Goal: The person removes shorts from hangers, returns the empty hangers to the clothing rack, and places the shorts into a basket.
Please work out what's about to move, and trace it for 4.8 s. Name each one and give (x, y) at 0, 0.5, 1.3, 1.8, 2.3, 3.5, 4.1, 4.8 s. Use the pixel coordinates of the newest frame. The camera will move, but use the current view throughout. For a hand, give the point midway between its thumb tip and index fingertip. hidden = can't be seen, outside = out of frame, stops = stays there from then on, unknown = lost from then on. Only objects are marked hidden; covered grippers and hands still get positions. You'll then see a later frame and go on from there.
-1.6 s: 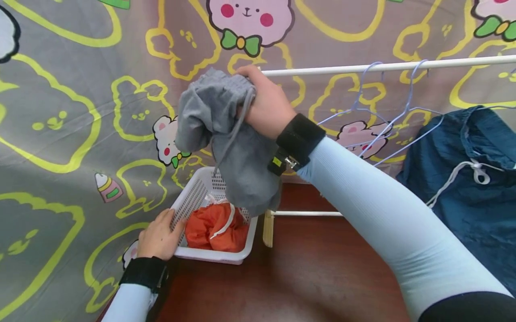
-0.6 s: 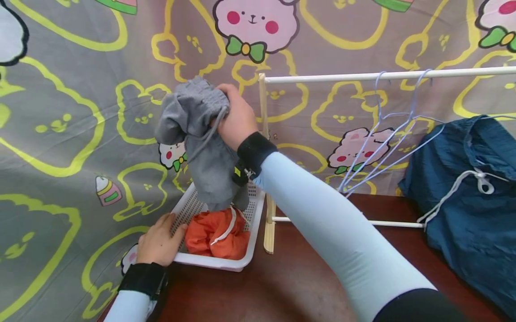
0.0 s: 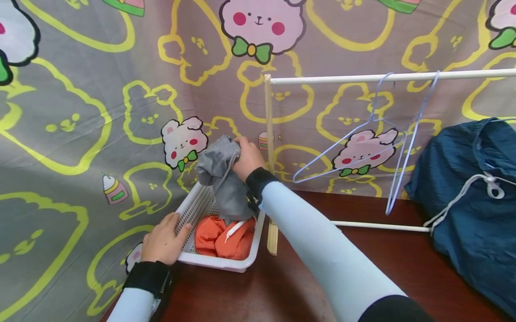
gray shorts: (226, 177) (221, 196) (220, 196) (240, 200) stops
left hand: (182, 220) (182, 220) (181, 220) (182, 221) (182, 222) (181, 223) (181, 222) (236, 197)
right hand: (232, 150) (229, 174) (235, 188) (256, 206) (296, 222) (384, 242) (382, 245) (381, 246)

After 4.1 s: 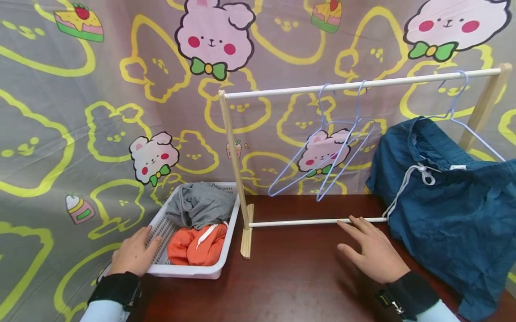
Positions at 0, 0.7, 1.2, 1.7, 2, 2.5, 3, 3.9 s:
left hand: (153, 232) (202, 203) (226, 171) (228, 150) (233, 147) (237, 151) stops
right hand: (337, 235) (336, 236) (339, 236) (341, 236) (343, 237) (342, 238) (346, 239) (414, 184)

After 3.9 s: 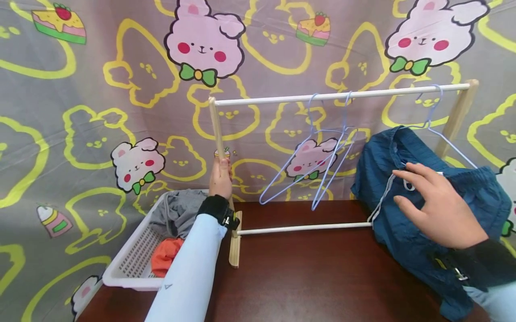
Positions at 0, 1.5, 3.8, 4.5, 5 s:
dark blue shorts with white drawstring: (419, 215) (422, 209) hidden (366, 222) (342, 227)
light blue wire hanger: (426, 142) (422, 143) hidden (368, 176) (338, 182)
right hand: (397, 186) (470, 167) unknown

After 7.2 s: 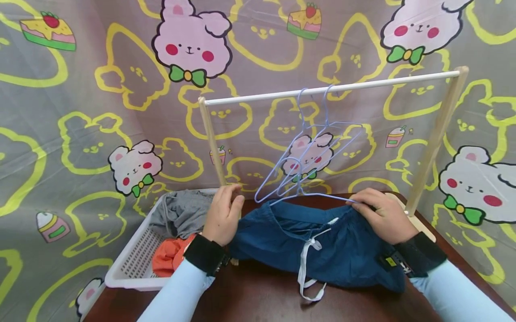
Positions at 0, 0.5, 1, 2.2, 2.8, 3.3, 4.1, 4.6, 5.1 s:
dark blue shorts with white drawstring: (318, 245) (319, 245) (319, 249) (314, 250) (312, 248) (310, 253) (309, 261) (306, 264) (307, 267)
light blue wire hanger: (303, 202) (302, 203) (300, 204) (290, 206) (287, 200) (289, 204) (293, 210) (295, 212) (303, 214)
left hand: (242, 191) (259, 214) (261, 220) (255, 215) (249, 212) (250, 213) (255, 216) (263, 211) (261, 219)
right hand: (350, 203) (350, 205) (349, 208) (358, 214) (368, 214) (361, 208) (358, 207) (358, 216) (369, 215)

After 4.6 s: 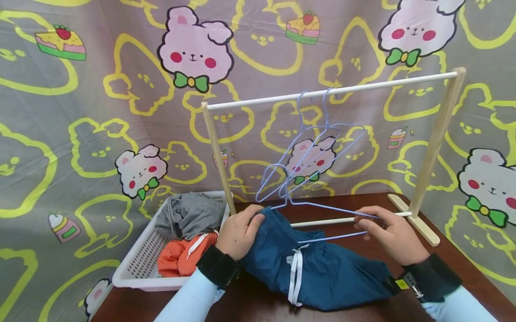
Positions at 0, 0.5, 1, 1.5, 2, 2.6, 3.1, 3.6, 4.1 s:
light blue wire hanger: (297, 215) (304, 217) (315, 209) (326, 206) (342, 195) (370, 181) (382, 160) (397, 140) (377, 139)
left hand: (264, 214) (262, 221) (255, 223) (249, 223) stops
right hand: (359, 218) (370, 217) (387, 207) (400, 207) (414, 204) (434, 198) (446, 192) (438, 181) (407, 171)

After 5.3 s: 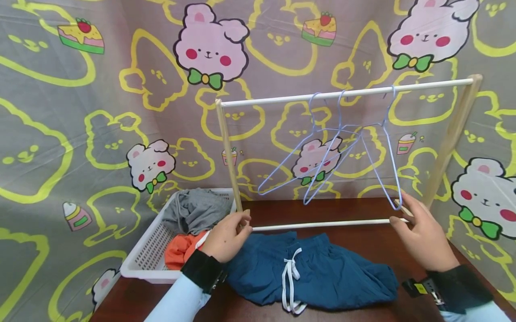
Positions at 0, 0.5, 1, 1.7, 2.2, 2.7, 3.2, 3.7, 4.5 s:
left hand: (250, 223) (231, 228) (201, 232) (160, 241) (145, 241) stops
right hand: (396, 203) (384, 207) (379, 208) (374, 211) (369, 216) (353, 223) (313, 246) (286, 270) (283, 278)

